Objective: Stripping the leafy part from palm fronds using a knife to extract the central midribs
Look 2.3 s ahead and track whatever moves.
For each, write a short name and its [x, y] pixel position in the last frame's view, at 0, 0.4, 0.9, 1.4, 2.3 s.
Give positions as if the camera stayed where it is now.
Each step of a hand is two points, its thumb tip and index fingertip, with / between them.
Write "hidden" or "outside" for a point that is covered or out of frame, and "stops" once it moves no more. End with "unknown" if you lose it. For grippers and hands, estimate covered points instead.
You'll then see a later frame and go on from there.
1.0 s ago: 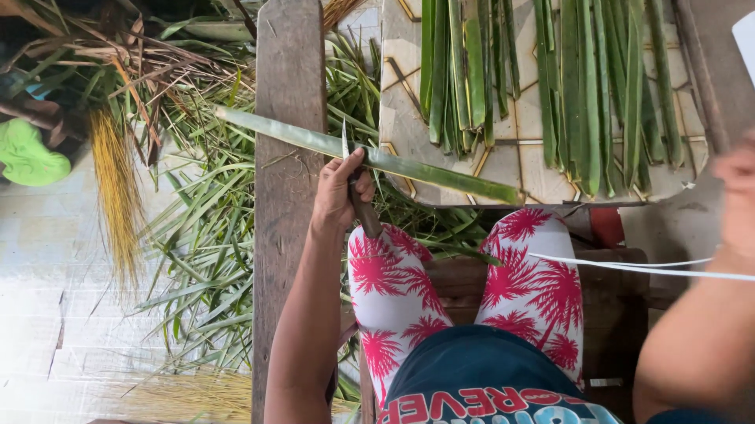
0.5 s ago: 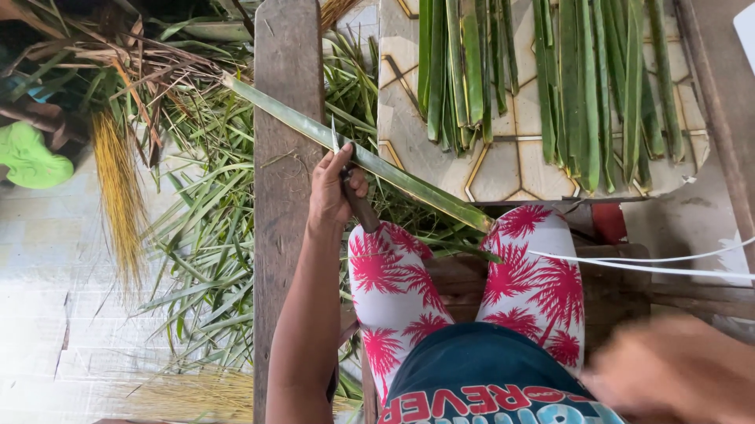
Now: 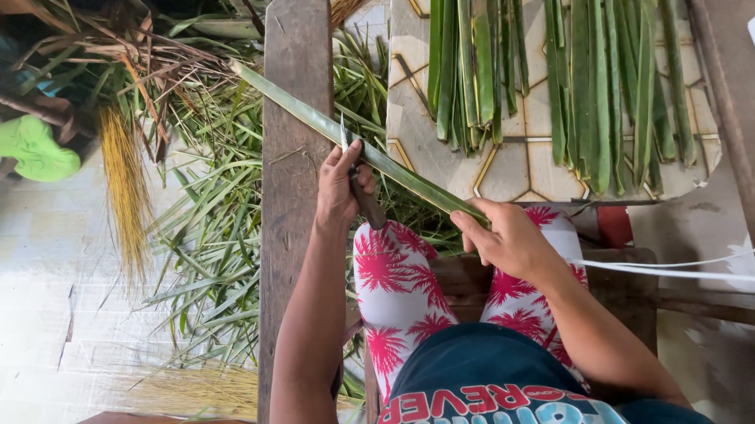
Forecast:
long green palm leaflet: [360, 147] [341, 84] [332, 33] [334, 33] [286, 70]
knife with dark wooden handle: [356, 179] [367, 177] [383, 180] [384, 185] [365, 186]
left hand: [359, 144]/[356, 150] [356, 139]/[368, 136] [383, 150]/[390, 132] [387, 155]/[392, 138] [371, 150]/[374, 139]
right hand: [456, 222]/[456, 226] [432, 173]/[424, 196] [410, 127]/[401, 141] [408, 131]/[402, 140] [391, 156]/[393, 152]

